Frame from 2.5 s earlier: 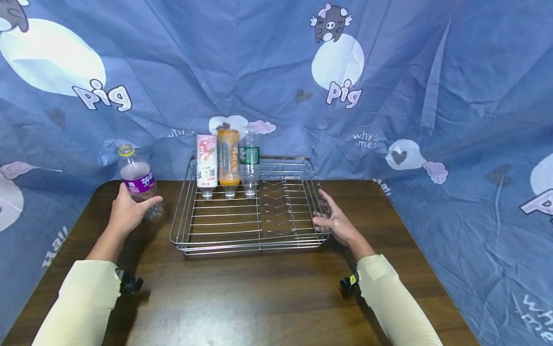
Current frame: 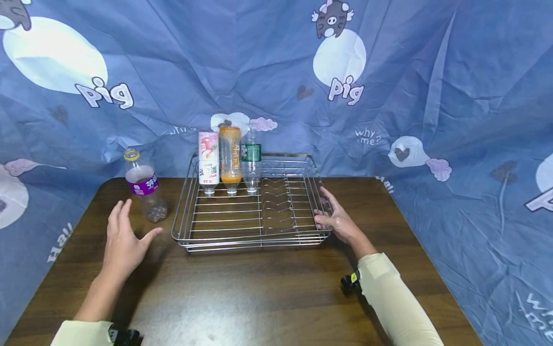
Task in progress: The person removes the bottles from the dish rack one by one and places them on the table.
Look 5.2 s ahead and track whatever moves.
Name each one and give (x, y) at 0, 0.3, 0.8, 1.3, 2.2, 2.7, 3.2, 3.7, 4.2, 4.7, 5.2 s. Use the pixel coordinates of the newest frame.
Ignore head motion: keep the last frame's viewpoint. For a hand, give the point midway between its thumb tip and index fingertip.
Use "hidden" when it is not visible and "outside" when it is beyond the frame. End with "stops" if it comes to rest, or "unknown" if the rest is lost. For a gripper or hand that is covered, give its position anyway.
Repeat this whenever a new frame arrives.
left hand: (149, 213) (153, 210) (170, 204) (190, 204) (205, 203) (210, 198) (217, 194) (225, 192) (230, 190) (236, 189) (237, 187)

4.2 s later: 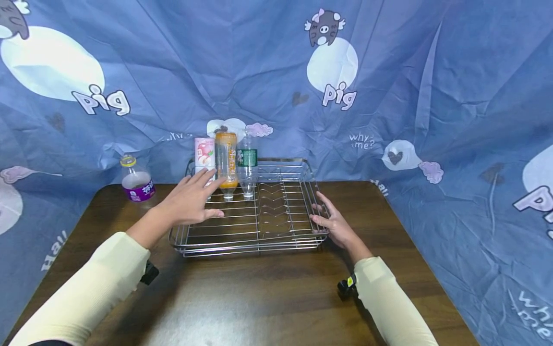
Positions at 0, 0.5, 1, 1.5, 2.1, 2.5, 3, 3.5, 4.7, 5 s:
left hand: (227, 194) (232, 193) (233, 192) (232, 191) (234, 195) (234, 192) (236, 190) (241, 185) (244, 178) (245, 176)

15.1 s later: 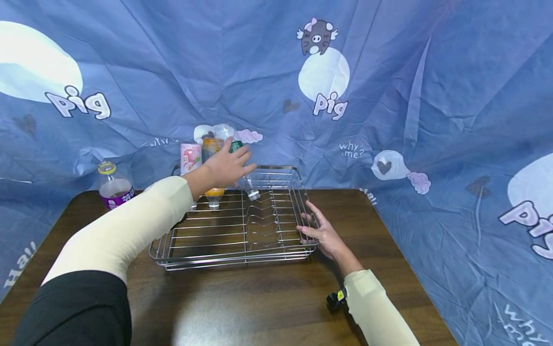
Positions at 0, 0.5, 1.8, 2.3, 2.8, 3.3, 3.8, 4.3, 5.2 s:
clear bottle with green label: (238, 161) (240, 164) (245, 169) (247, 173) (248, 175) stops
left hand: (246, 177) (251, 179) (261, 181) (264, 181) (265, 182) (265, 179) (265, 175) stops

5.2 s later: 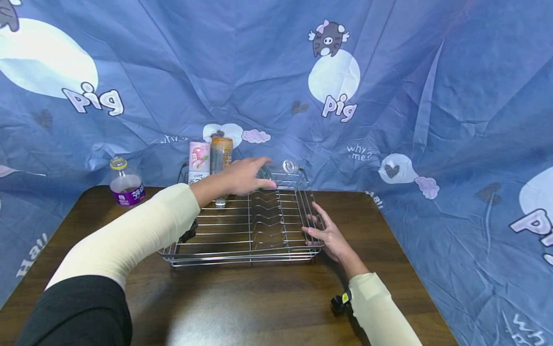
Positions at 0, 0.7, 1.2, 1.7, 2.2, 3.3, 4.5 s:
clear bottle with green label: (259, 177) (260, 177) (260, 178) (261, 178) (261, 179) (262, 180) (270, 180)
right hand: (307, 213) (307, 213) (307, 213) (307, 213) (308, 213) (316, 202) (301, 189)

